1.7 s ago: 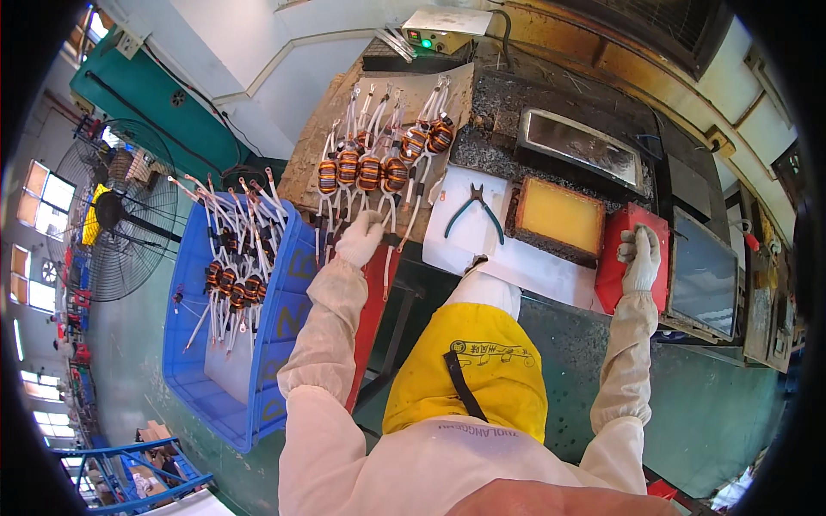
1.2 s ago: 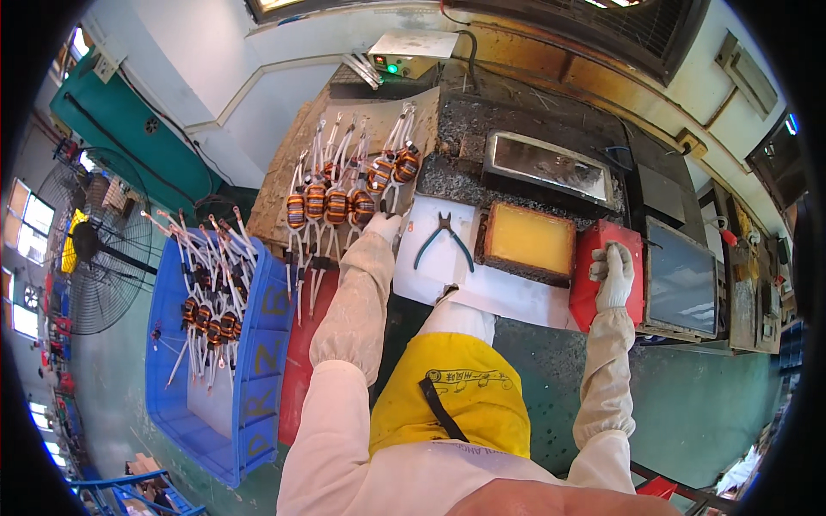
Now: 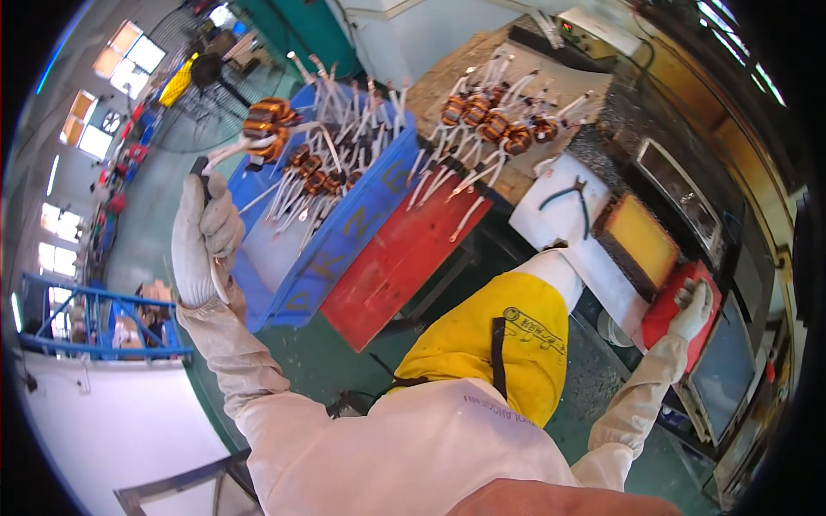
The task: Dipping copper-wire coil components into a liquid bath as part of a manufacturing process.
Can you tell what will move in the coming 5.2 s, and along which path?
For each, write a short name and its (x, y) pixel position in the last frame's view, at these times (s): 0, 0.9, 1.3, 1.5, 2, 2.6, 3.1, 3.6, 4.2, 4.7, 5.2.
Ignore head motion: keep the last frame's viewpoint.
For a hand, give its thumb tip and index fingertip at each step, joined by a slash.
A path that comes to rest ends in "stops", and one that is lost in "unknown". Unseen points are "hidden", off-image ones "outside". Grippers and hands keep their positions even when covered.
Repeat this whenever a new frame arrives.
copper toroidal coil with white leads: (267, 129) (188, 236) (269, 294) (267, 299) (272, 293) stops
left hand: (185, 183)/(219, 177) (183, 264)/(199, 270) (242, 322)/(251, 321) (242, 331)/(251, 321) (335, 287)/(345, 285) (431, 205)/(433, 203) (542, 170)/(548, 162) (539, 199)/(541, 193) (362, 188)/(364, 172) (337, 199)/(332, 192) (342, 202)/(343, 202)

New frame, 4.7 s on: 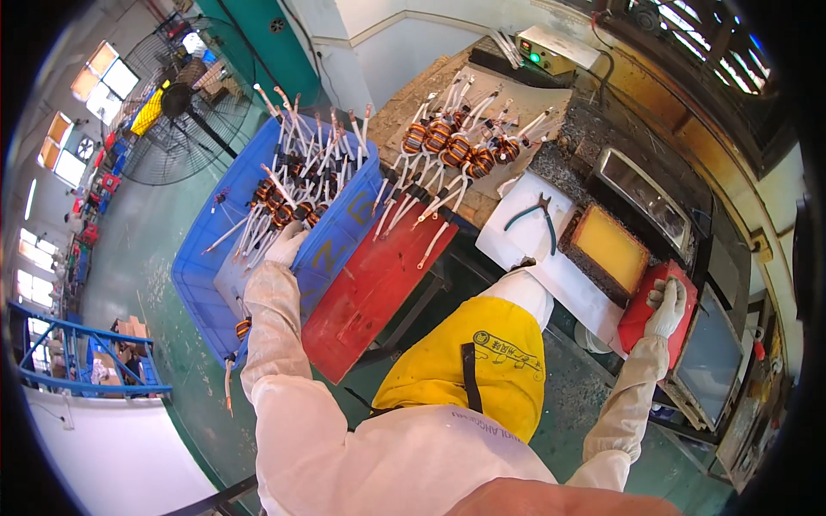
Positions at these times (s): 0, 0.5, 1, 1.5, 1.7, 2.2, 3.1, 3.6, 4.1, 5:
copper toroidal coil with white leads: (303, 212) (301, 214) (284, 217) (260, 222) (339, 240) (461, 349) (463, 356) (477, 366) (485, 342) (505, 331)
left hand: (305, 232)/(299, 225) (309, 234)/(311, 234) (258, 219)/(262, 221) (223, 212)/(229, 204) (368, 251)/(372, 251) (512, 383)/(515, 378) (443, 356)/(452, 337) (449, 362)/(458, 346) (448, 340)/(458, 320) (494, 351)/(512, 331)
right hand: (673, 282)/(670, 277) (674, 282)/(670, 276) (673, 281)/(670, 275) (669, 278)/(666, 272) (642, 279)/(638, 271) (527, 391)/(535, 368) (509, 390)/(518, 377) (531, 410)/(539, 401) (539, 380)/(543, 369) (533, 402)/(543, 395)

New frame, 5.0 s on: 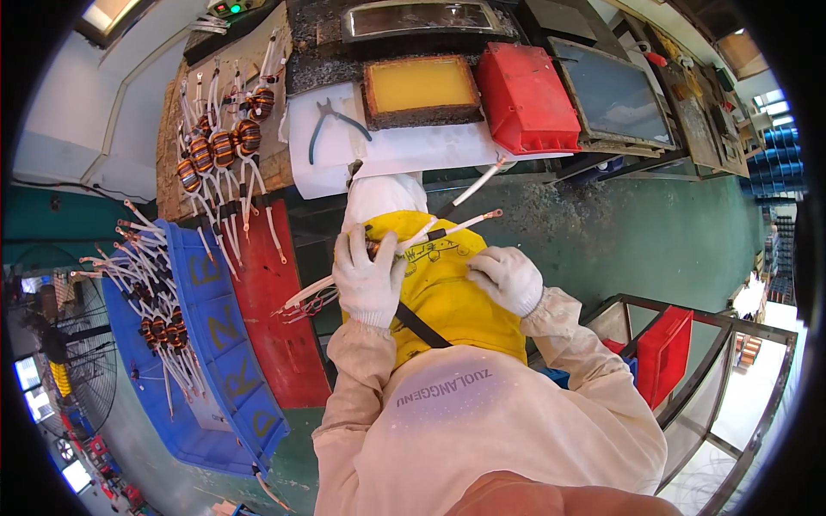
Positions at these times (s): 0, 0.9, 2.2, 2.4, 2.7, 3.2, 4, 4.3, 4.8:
copper toroidal coil with white leads: (376, 253) (376, 258) (378, 254) (373, 258) (366, 266) (380, 274) (366, 259) stops
left hand: (399, 267)/(393, 238) (394, 275)/(400, 253) (394, 270)/(398, 246) (392, 270)/(389, 244) (346, 270)/(332, 251) (357, 259)/(348, 252) (351, 266)/(337, 244) (303, 290)/(307, 287) (283, 260)/(299, 248)
right hand: (477, 274)/(478, 261) (473, 202)/(461, 203) (505, 187)/(493, 182) (505, 186)/(491, 187) (486, 240)/(477, 245) (434, 260)/(421, 260) (365, 284)/(358, 248) (371, 282)/(360, 256) (364, 288)/(363, 262)

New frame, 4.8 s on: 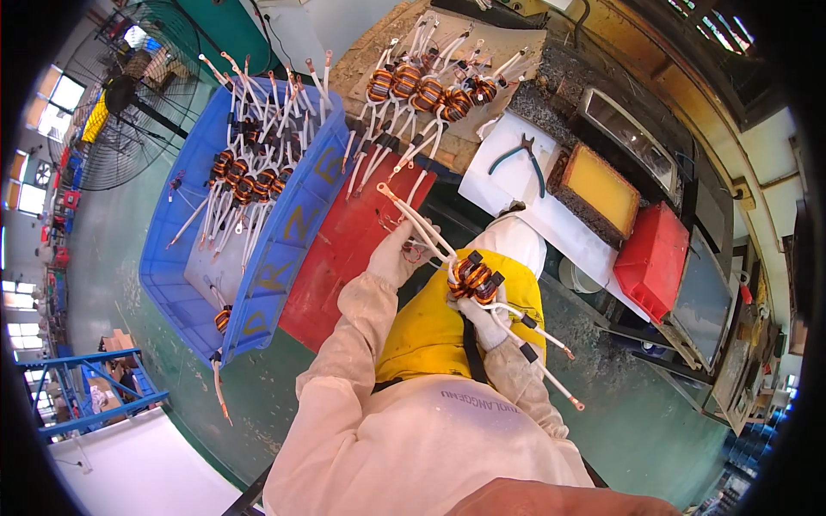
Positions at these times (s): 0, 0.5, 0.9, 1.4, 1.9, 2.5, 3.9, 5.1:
copper toroidal coil with white leads: (472, 279) (469, 280) (470, 278) (465, 276) (594, 286) (676, 241) (669, 240) (685, 227)
left hand: (407, 221)/(427, 224) (431, 246)/(447, 250) (381, 221)/(396, 231) (395, 235)/(417, 249) (529, 253)/(543, 255) (371, 231)/(362, 219) (372, 229)/(364, 211) (374, 229)/(366, 212)
right hand: (456, 299)/(467, 278) (456, 302)/(470, 278) (459, 304)/(467, 277) (462, 304)/(471, 274) (569, 292)/(576, 268) (668, 245)/(673, 233) (661, 244)/(668, 234) (681, 227)/(685, 223)

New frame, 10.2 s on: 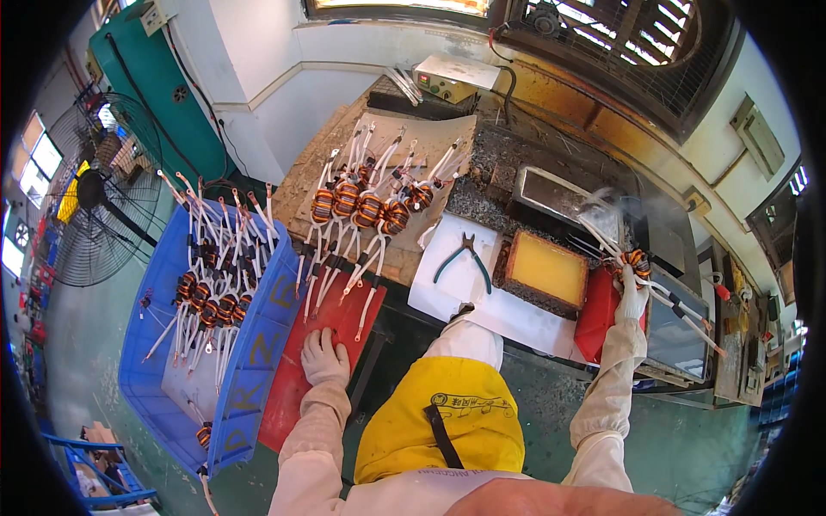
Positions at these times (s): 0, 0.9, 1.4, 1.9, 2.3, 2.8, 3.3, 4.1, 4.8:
right hand: (628, 266)/(632, 261) (628, 267)/(631, 261) (625, 267)/(631, 260) (624, 268)/(630, 264) (629, 269)/(632, 265) (634, 270)/(634, 266) (641, 273)/(644, 271) stops

